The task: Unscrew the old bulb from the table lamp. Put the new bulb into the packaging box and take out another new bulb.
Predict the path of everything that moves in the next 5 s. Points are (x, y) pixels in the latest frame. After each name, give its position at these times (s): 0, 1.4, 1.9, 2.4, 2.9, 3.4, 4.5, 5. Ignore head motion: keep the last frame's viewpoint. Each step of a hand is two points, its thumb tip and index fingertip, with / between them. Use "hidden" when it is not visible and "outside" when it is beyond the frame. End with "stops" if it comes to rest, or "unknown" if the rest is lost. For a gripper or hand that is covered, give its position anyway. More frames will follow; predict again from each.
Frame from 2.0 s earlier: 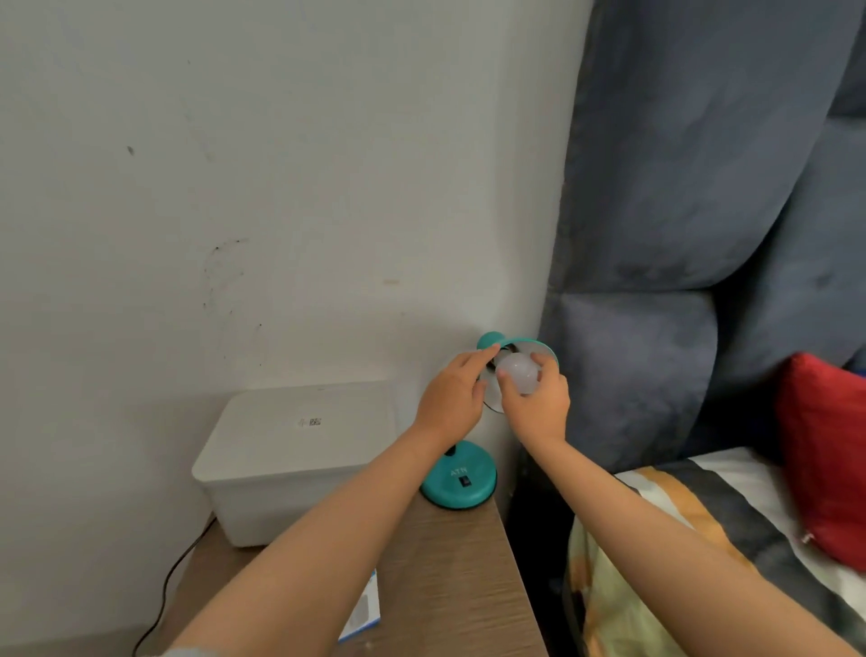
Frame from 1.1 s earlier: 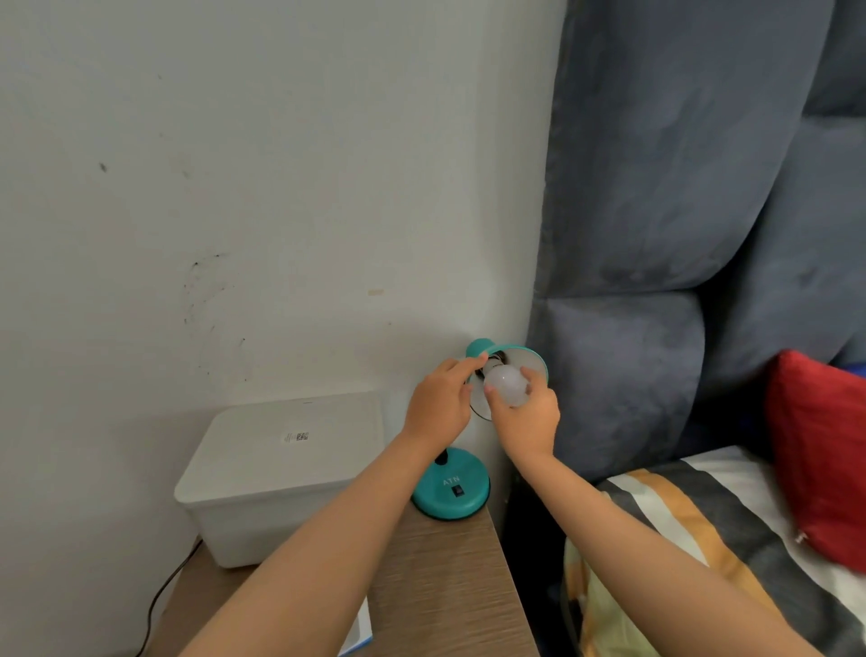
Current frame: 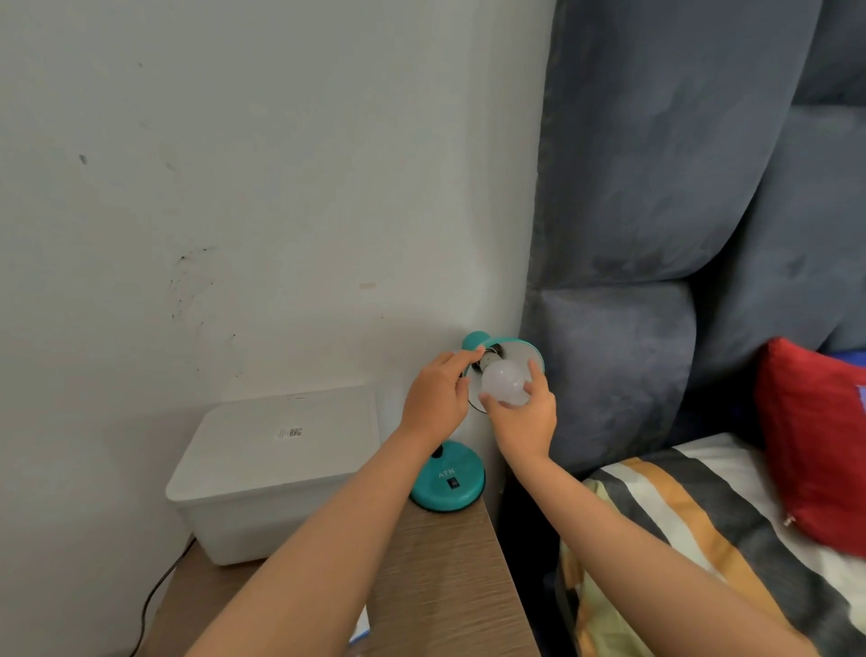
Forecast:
white light bulb: (503, 379) (508, 381) (508, 378) (510, 377) (524, 387) (422, 572) outside outside
blue and white bulb carton: (361, 624) (361, 624) (361, 624) (361, 624) (361, 624) (361, 624) (330, 598) (328, 596)
left hand: (464, 377)/(481, 347) (461, 379)/(478, 350) (462, 379)/(479, 350) (460, 378)/(478, 351) (461, 382)/(477, 346) (391, 498)/(380, 456) (335, 588)/(303, 569) (332, 590)/(295, 576)
right hand: (486, 391)/(529, 361) (484, 381)/(529, 366) (490, 369)/(532, 369) (485, 393)/(507, 359) (488, 396)/(528, 369) (432, 512)/(471, 490) (374, 581)/(381, 553) (354, 583)/(353, 557)

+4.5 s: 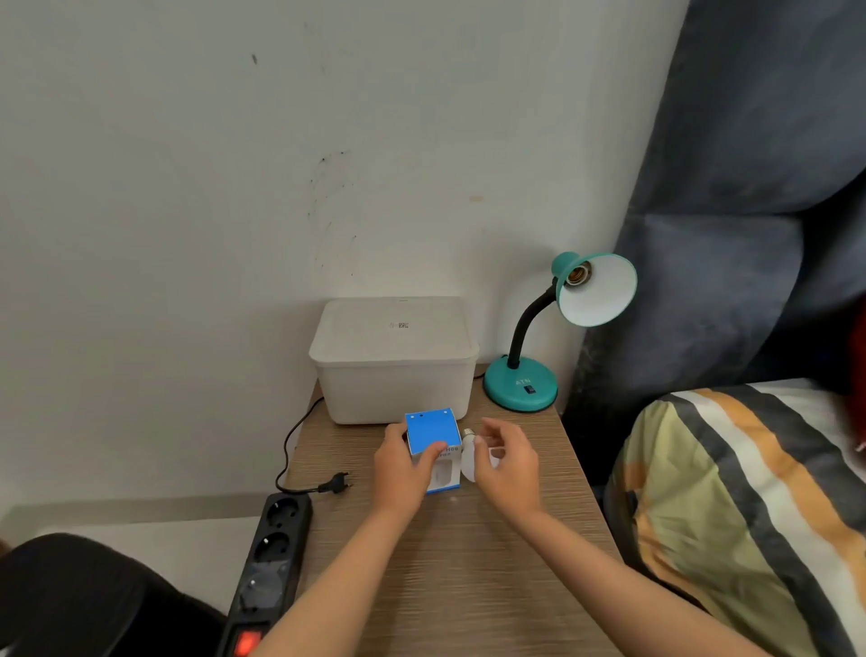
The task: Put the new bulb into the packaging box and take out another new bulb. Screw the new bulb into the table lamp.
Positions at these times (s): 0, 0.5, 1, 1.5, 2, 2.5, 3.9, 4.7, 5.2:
white light bulb: hidden hidden hidden hidden (422, 430) (425, 430) (473, 455) (474, 460) (573, 372)
blue and white bulb carton: (436, 450) (434, 449) (431, 450) (428, 451) (428, 452) (429, 456) (430, 454) (430, 454) (438, 473)
left hand: (443, 441)/(416, 426) (441, 442)/(411, 429) (431, 441)/(409, 424) (440, 430)/(420, 399) (431, 459)/(407, 393) (429, 463)/(418, 401) (431, 453)/(418, 412) (433, 450)/(410, 409) (492, 389)/(472, 345)
right hand: (476, 439)/(481, 421) (458, 440)/(455, 424) (449, 444)/(447, 419) (447, 433)/(446, 393) (426, 436)/(431, 406) (415, 439)/(430, 409) (436, 436)/(444, 424) (445, 448)/(448, 427) (561, 359)/(567, 352)

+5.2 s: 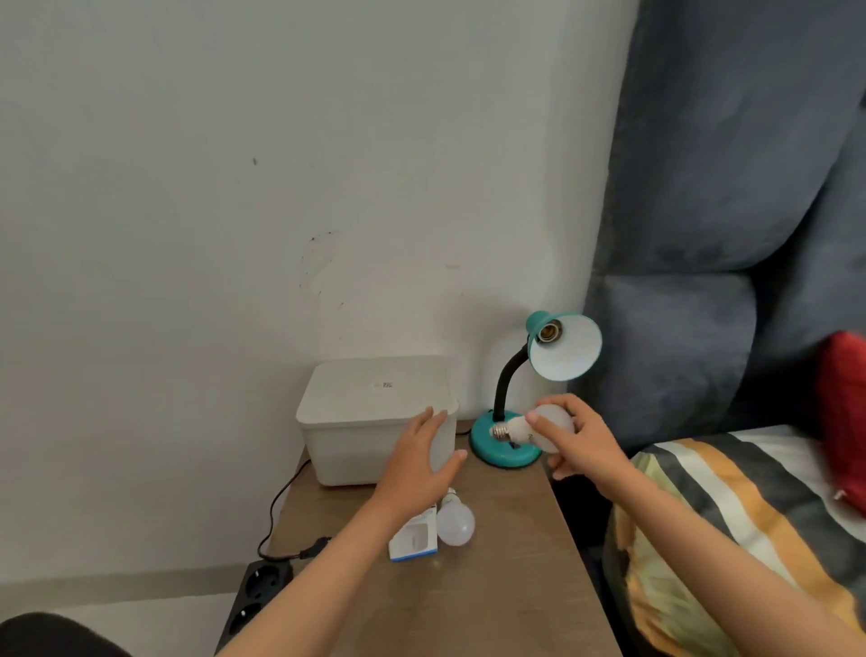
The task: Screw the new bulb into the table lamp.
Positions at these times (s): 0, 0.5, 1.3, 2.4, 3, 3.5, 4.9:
white light bulb: (540, 428) (581, 357) (572, 345) stops
left hand: (464, 447)/(445, 404) (544, 358)/(537, 324) (530, 344)/(551, 320) stops
right hand: (528, 416)/(534, 408) (564, 373)/(589, 341) (557, 349)/(583, 333) (553, 350)/(580, 330) (553, 352)/(583, 331) (568, 342)/(584, 347) (562, 343)/(588, 341)

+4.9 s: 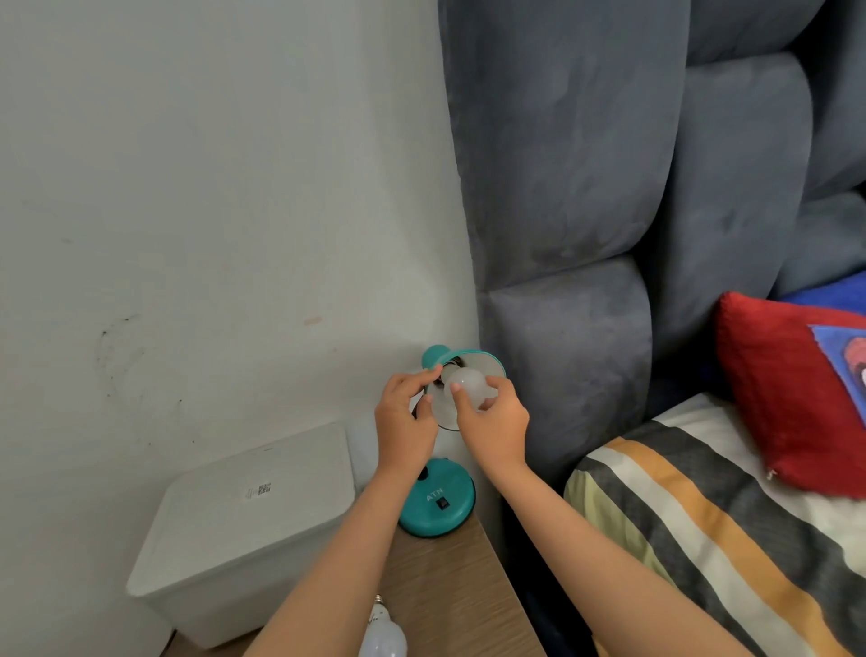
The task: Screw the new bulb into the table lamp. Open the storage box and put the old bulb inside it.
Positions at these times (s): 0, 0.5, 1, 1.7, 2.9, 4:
left hand: (427, 396)/(441, 366) (427, 395)/(440, 366) (427, 395)/(440, 367) (427, 396)/(440, 368) (329, 490)/(305, 454) (205, 568)/(144, 531)
right hand: (456, 386)/(487, 372) (447, 400)/(472, 364) (450, 390)/(478, 368) (446, 406)/(459, 366) (407, 464)/(418, 428) (261, 551)/(315, 476)

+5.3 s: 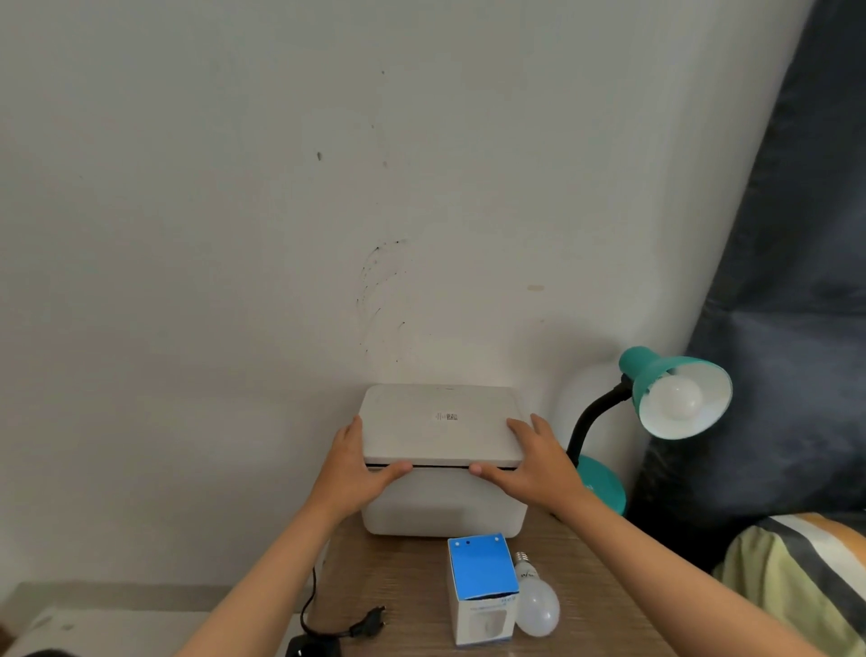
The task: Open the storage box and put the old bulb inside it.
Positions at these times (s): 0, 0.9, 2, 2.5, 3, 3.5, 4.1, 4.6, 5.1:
white light bulb: (534, 600) (534, 600) (534, 600) (535, 601) (532, 584) (537, 469) (459, 414) (464, 420) (468, 438)
white storage box lid: (442, 423) (459, 448) outside outside stops
left hand: (413, 461)/(374, 412) (427, 553)/(359, 460) outside (436, 620)/(391, 555) (412, 477)/(356, 444) (410, 462)/(355, 439) (406, 461)/(352, 440) (411, 461)/(351, 442) outside/(404, 619)
right hand: (472, 465)/(509, 417) (519, 562)/(560, 461) outside outside/(547, 593) (532, 615)/(526, 558) (525, 493)/(536, 455) (452, 425)/(468, 397) (473, 430)/(491, 398) outside/(589, 633)

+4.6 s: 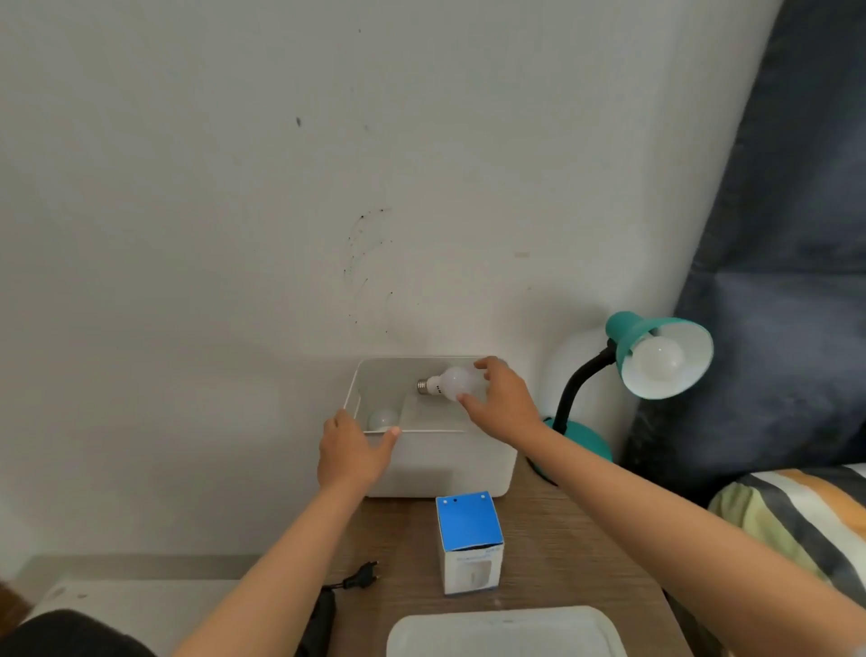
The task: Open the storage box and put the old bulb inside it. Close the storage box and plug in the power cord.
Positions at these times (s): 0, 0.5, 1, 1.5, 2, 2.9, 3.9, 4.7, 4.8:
white storage box lid: (505, 637) (505, 637) outside (509, 579) (442, 398) (433, 392) stops
left hand: (399, 423)/(341, 408) (448, 611)/(392, 567) outside outside/(417, 648) (408, 450)/(369, 424) (406, 405)/(376, 374) (402, 432)/(379, 407) outside/(273, 629) outside/(272, 629)
right hand: (459, 393)/(477, 363) (558, 643)/(566, 575) outside outside/(619, 616) (490, 423)/(510, 389) (461, 396)/(485, 366) (441, 409)/(447, 392) (353, 592)/(346, 571) (355, 587)/(349, 565)

